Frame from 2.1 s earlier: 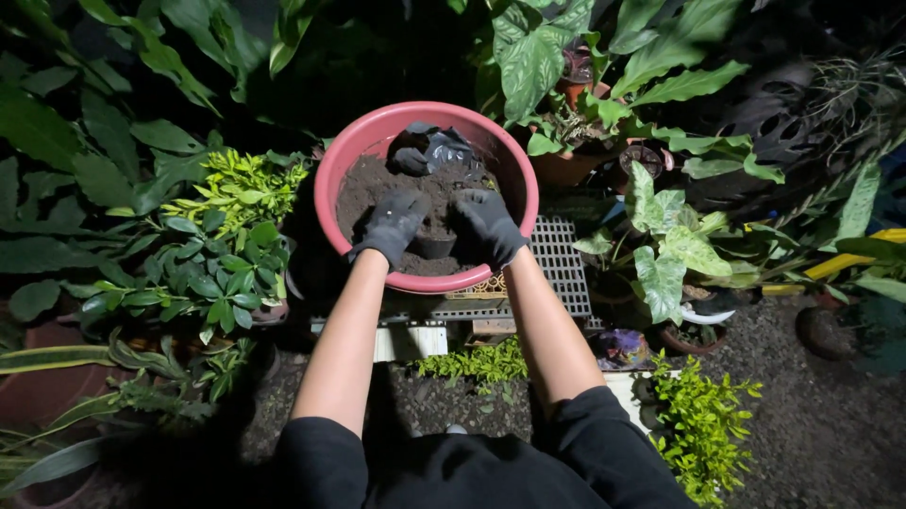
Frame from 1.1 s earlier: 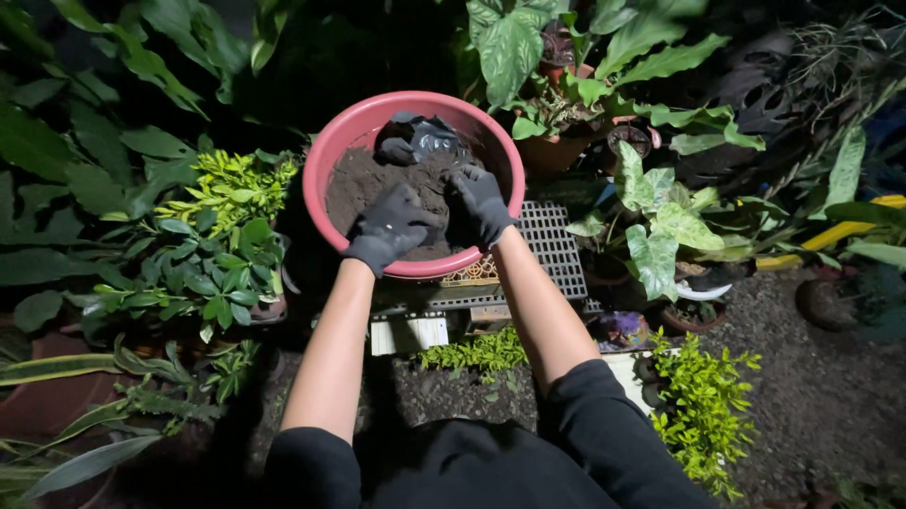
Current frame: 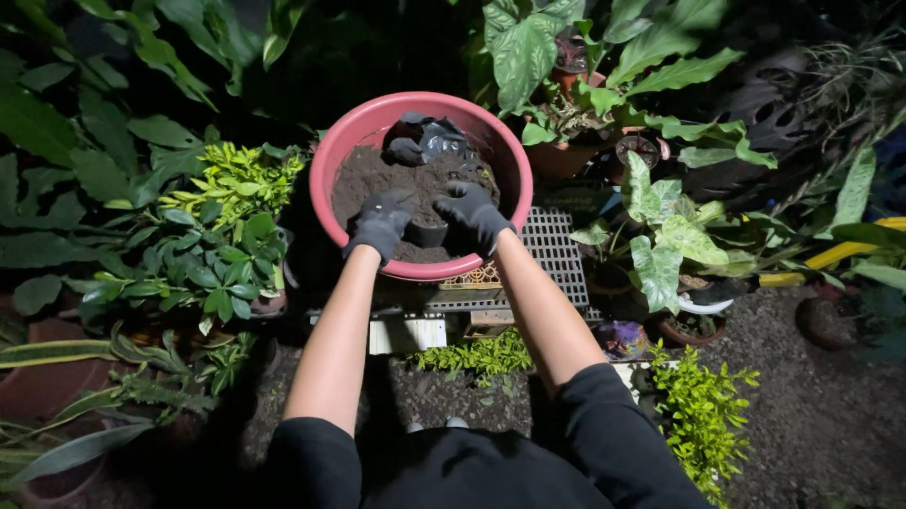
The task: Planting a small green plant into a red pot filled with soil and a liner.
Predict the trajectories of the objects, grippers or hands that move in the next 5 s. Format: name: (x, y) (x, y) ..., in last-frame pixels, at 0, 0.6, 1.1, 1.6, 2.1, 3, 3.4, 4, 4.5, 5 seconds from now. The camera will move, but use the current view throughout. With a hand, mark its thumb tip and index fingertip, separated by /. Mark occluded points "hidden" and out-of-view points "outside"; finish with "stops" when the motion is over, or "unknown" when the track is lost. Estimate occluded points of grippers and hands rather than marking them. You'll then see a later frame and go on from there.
small yellow-green leafy plant: hidden hidden hidden hidden (221, 152) (424, 144) (454, 139) (433, 155) (435, 169) (421, 164)
small black nursery pot: (426, 228) (416, 229) (428, 217) (422, 204) (424, 206) (419, 211) stops
left hand: (413, 203)/(411, 194) (402, 205)/(400, 204) (262, 157)/(266, 159) (220, 167)/(210, 148) (194, 133)/(195, 135) (359, 118)/(376, 91) (389, 155)/(358, 116) (423, 193)/(423, 189) (410, 210)/(405, 201) (414, 195)/(402, 187)
right hand: (436, 201)/(440, 191) (439, 203)/(440, 183) (446, 207)/(450, 194) (438, 196)/(440, 177) (441, 200)/(447, 181) (450, 191)/(449, 178) (454, 193)/(455, 195) (456, 203)/(458, 213) (462, 185)/(459, 172) (459, 189)/(457, 181)

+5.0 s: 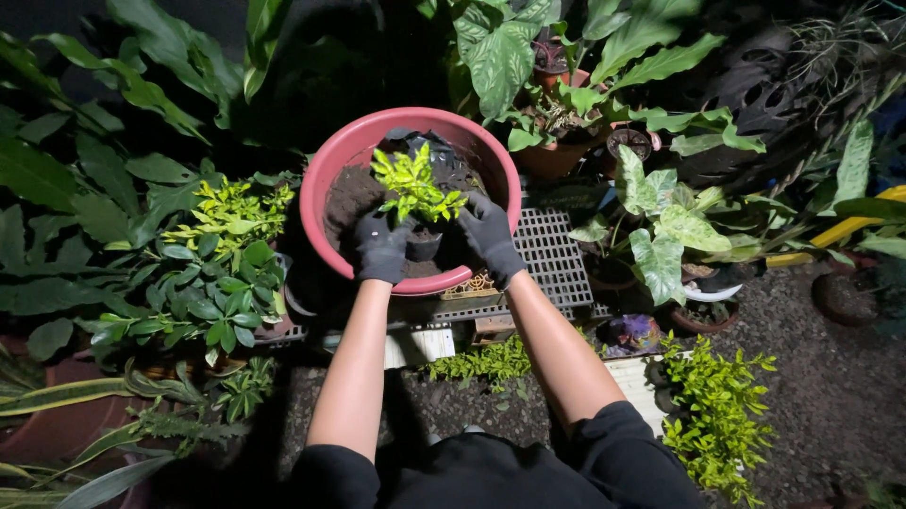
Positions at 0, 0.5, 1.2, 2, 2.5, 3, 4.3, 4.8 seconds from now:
small yellow-green leafy plant: (418, 188) (413, 191) (412, 191) (413, 204) (429, 208) (419, 202) (411, 191) (412, 203)
left hand: (413, 220)/(400, 213) (409, 223)/(396, 222) (418, 223)/(390, 213) (421, 236)/(397, 231) (414, 231)/(410, 228) (425, 241)/(406, 234) (400, 248)/(426, 242) (416, 239)/(397, 219)
right hand: (458, 210)/(455, 202) (454, 207)/(455, 204) (455, 219)/(451, 211) (452, 231)/(458, 212) (453, 237)/(456, 223) (459, 244)/(454, 223) (443, 233)/(438, 209) (439, 226)/(429, 212)

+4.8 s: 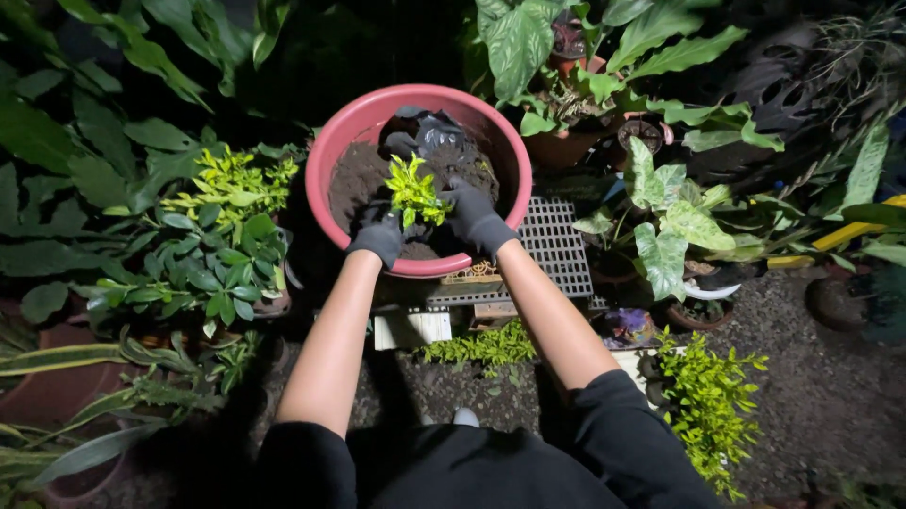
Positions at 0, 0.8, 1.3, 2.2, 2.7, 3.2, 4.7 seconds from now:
small yellow-green leafy plant: (415, 192) (415, 179) (419, 185) (421, 207) (426, 208) (418, 186) (417, 176)
left hand: (417, 229)/(399, 208) (405, 219)/(401, 206) (415, 221)/(407, 210) (399, 227)/(400, 225) (400, 226)/(400, 220) (402, 219)/(406, 217) (399, 201)/(412, 203)

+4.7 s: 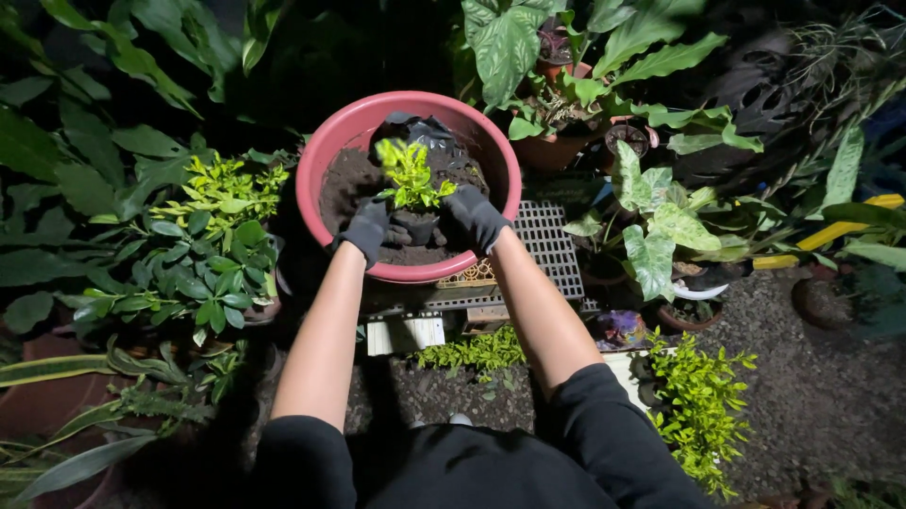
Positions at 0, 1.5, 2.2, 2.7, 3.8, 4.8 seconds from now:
small yellow-green leafy plant: (412, 175) (416, 185) (427, 191) (424, 187) (411, 178) (414, 163)
left hand: (394, 200)/(407, 202) (403, 215)/(405, 215) (408, 241)/(405, 208) (406, 217)/(410, 216) (412, 223)/(407, 220) (399, 205)/(387, 203)
right hand: (443, 202)/(440, 209) (444, 208)/(430, 197) (447, 214)/(439, 200) (453, 211)/(440, 197) (438, 214)/(427, 209) (446, 195)/(444, 190)

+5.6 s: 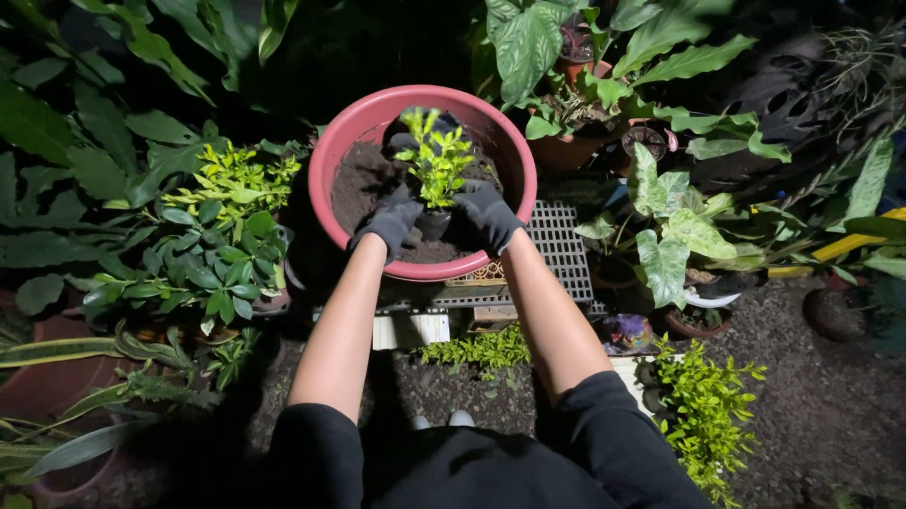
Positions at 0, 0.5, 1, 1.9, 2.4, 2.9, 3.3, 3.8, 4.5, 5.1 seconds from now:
small yellow-green leafy plant: (436, 161) (440, 168) (450, 180) (451, 174) (430, 189) (427, 177) (429, 179) (425, 173) (422, 168) (410, 155)
small black nursery pot: (435, 222) (437, 227) (445, 225) (444, 226) (426, 231) (425, 228) (427, 231) (423, 228) (421, 226) (413, 221)
left hand: (421, 205)/(421, 192) (426, 206)/(424, 188) (421, 208)/(423, 202) (428, 234)/(420, 197) (409, 205)/(410, 197) (422, 219)/(410, 202) (410, 238)/(394, 213) (404, 213)/(406, 211) (398, 219)/(402, 215) (421, 199)/(407, 197)
right hand: (453, 198)/(446, 192) (459, 202)/(459, 180) (460, 200)/(454, 188) (462, 198)/(457, 194) (441, 191)/(435, 180) (450, 196)/(451, 194) (448, 196)/(449, 193) (443, 209)/(431, 198) (429, 206)/(430, 194) (442, 192)/(440, 195)

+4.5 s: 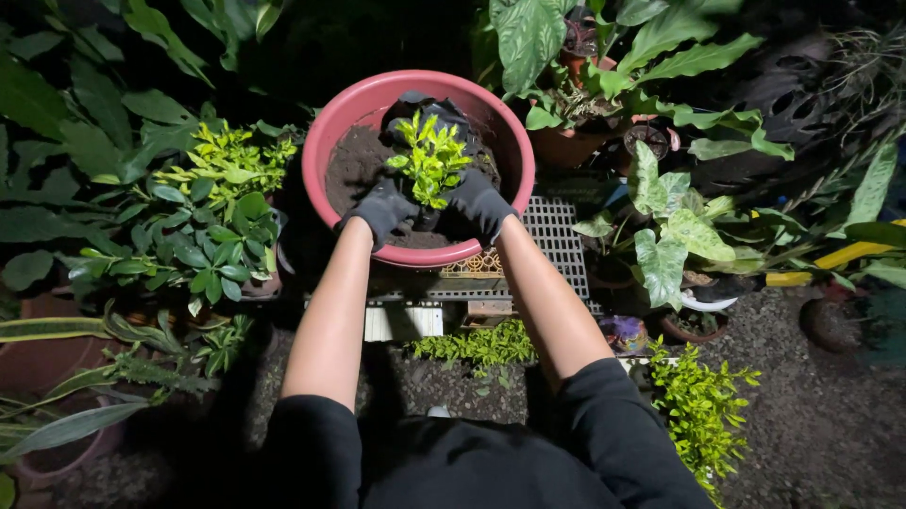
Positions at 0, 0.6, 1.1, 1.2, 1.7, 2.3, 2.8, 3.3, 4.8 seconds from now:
left hand: (403, 210)/(407, 206) (429, 189)/(414, 187) (426, 184)/(408, 198) (427, 186)/(410, 204) (422, 194)/(414, 199) (403, 198)/(403, 199) (384, 211)/(390, 199) (395, 215)/(396, 202) (399, 226)/(393, 199)
right hand: (435, 198)/(436, 186) (448, 184)/(446, 187) (429, 199)/(425, 185) (430, 194)/(430, 190) (431, 192)/(431, 188) (447, 187)/(443, 186) (445, 184)/(450, 189) (440, 185)/(437, 180) (448, 181)/(440, 174)

